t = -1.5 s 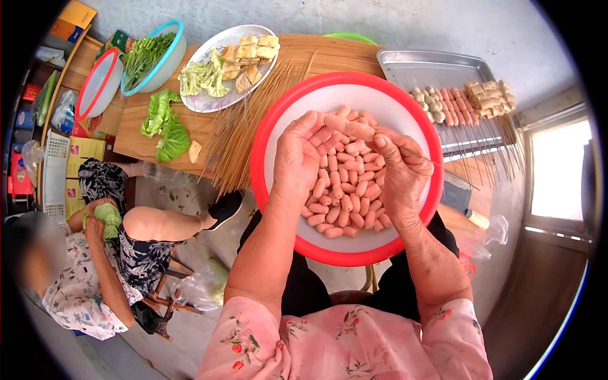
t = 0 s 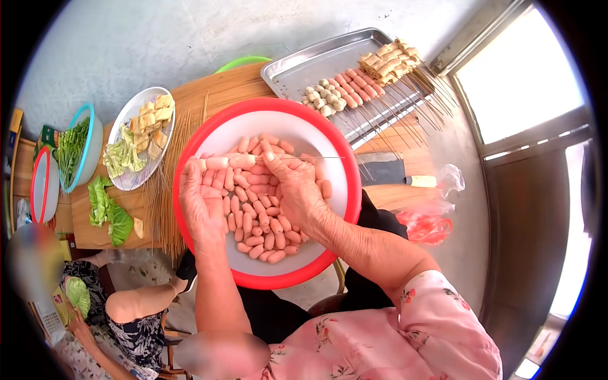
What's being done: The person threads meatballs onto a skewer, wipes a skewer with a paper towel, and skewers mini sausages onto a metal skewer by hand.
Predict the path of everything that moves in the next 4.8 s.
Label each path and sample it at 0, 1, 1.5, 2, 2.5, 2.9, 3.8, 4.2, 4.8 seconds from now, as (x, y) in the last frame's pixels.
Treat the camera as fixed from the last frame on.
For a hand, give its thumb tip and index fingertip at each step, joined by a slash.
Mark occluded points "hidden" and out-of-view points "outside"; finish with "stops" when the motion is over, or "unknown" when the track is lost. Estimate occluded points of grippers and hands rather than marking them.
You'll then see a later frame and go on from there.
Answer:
skewer with three mini sausages: (243, 161) (293, 106) (370, 94) (368, 99) (366, 101) stops
left hand: (191, 162)/(197, 155) (191, 161)/(202, 153) (205, 161)/(212, 155) (208, 160)/(214, 155) (204, 164)/(210, 158) (190, 166)/(196, 161) (155, 233)/(157, 230) (166, 243)/(166, 241) (167, 239)/(166, 239)
right hand: (268, 154)/(258, 164) (342, 137)/(339, 135) (394, 118)/(392, 118) (392, 123)/(390, 120) (395, 126)/(394, 124) (395, 127)/(394, 125) (333, 144)/(328, 136) (310, 156)/(305, 150) (303, 157)/(300, 152)

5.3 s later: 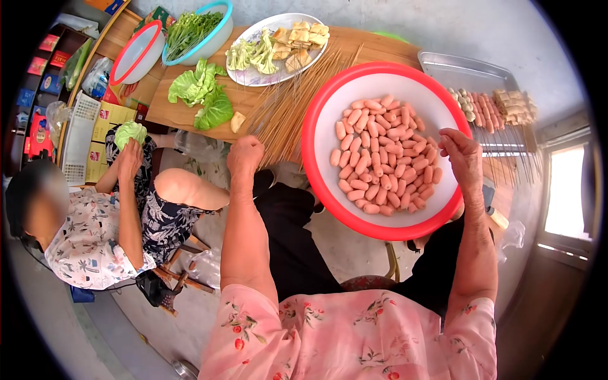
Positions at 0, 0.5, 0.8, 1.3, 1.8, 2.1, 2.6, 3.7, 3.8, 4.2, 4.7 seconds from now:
thin metal skewer: (261, 119) (256, 136) (387, 178) (453, 173) (449, 187) (446, 184) (440, 152) (409, 170) (409, 170) (418, 174) (425, 166)
pink mini sausage: hidden hidden hidden hidden hidden hidden (368, 114) (370, 106) (372, 107) (396, 124) (412, 119)
left hand: (258, 147)/(258, 147) (237, 151)/(235, 153) (377, 187)/(376, 187) (389, 165)/(395, 151) (370, 119)/(365, 116) (372, 122)/(368, 118) (372, 124)/(369, 116) (364, 95)/(367, 106) (367, 95)/(370, 106) (397, 110)/(402, 111) (368, 100)/(365, 103)
right hand: (445, 137)/(441, 132) (431, 145)/(427, 139) (423, 138)/(407, 141) (464, 132)/(455, 129) (449, 130)/(438, 131) (445, 130)/(433, 131) (439, 128)/(429, 125) (404, 152)/(401, 155) (404, 152)/(400, 155) (405, 146)/(401, 146) (416, 139)/(412, 139)

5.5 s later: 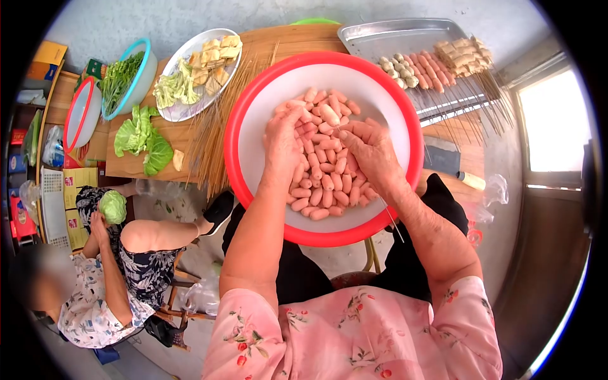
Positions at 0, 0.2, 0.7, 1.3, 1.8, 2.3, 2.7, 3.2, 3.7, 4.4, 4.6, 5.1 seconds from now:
thin metal skewer: (362, 163) (353, 170) (349, 170) (350, 165) (348, 165) (349, 159) (352, 162) (346, 170) (340, 170) (337, 167) stops
pink mini sausage: (329, 114) (318, 128) (312, 133) (320, 131) (322, 133) (326, 128) (328, 128) (322, 142) stops
pink mini sausage: (303, 114) (291, 112) (288, 112) (305, 116) (308, 116) (312, 110) (314, 109) (304, 124) (298, 132) (299, 129) stops
pink mini sausage: hidden hidden hidden hidden hidden (297, 148) (306, 132) (274, 110) (274, 113) (281, 113) (286, 115) (286, 113)
left hand: (301, 109)/(304, 108) (287, 104)/(289, 115) (284, 105)/(288, 111) (306, 104)/(315, 101) (297, 109)/(306, 108) (301, 166)/(294, 167) (311, 131)/(310, 132) (266, 104)/(272, 112) (266, 105)/(271, 115) (272, 107)/(278, 116) (280, 109)/(292, 113) (276, 105)/(289, 116)
right hand: (342, 133)/(338, 135) (336, 146)/(332, 143) (331, 152)/(328, 150) (333, 146)/(334, 146) (335, 147)/(338, 152) (337, 143)/(337, 147) (341, 144)/(342, 154) (337, 157)/(338, 159) (333, 163)/(335, 165) (332, 159)/(337, 164) (330, 160)/(335, 164) (336, 167)/(336, 169)

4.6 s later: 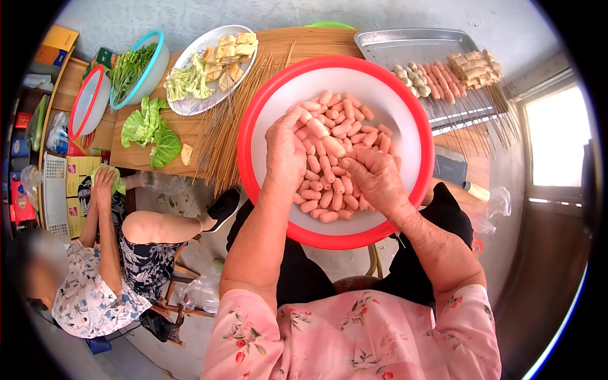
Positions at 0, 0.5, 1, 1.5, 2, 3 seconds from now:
thin metal skewer: (351, 169) (348, 166) (347, 164) (344, 161) (386, 112) (454, 102)
pink mini sausage: (333, 146) (334, 148) (335, 148) (333, 149) (377, 99) (452, 95)
pink mini sausage: (317, 128) (317, 128) (318, 128) (316, 129) (358, 77) (446, 84)
pink mini sausage: (302, 115) (303, 113) (304, 112) (301, 112) (337, 60) (441, 73)
left hand: (297, 109)/(309, 114) (294, 104)/(306, 116) (294, 103)/(309, 109) (291, 104)/(304, 113) (292, 98)/(302, 97) (277, 162)/(291, 151)
right hand: (345, 163)/(349, 167) (349, 171)/(349, 172) (346, 163)/(348, 172) (343, 160)/(347, 140) (415, 144)/(411, 140) (462, 162)/(460, 166)

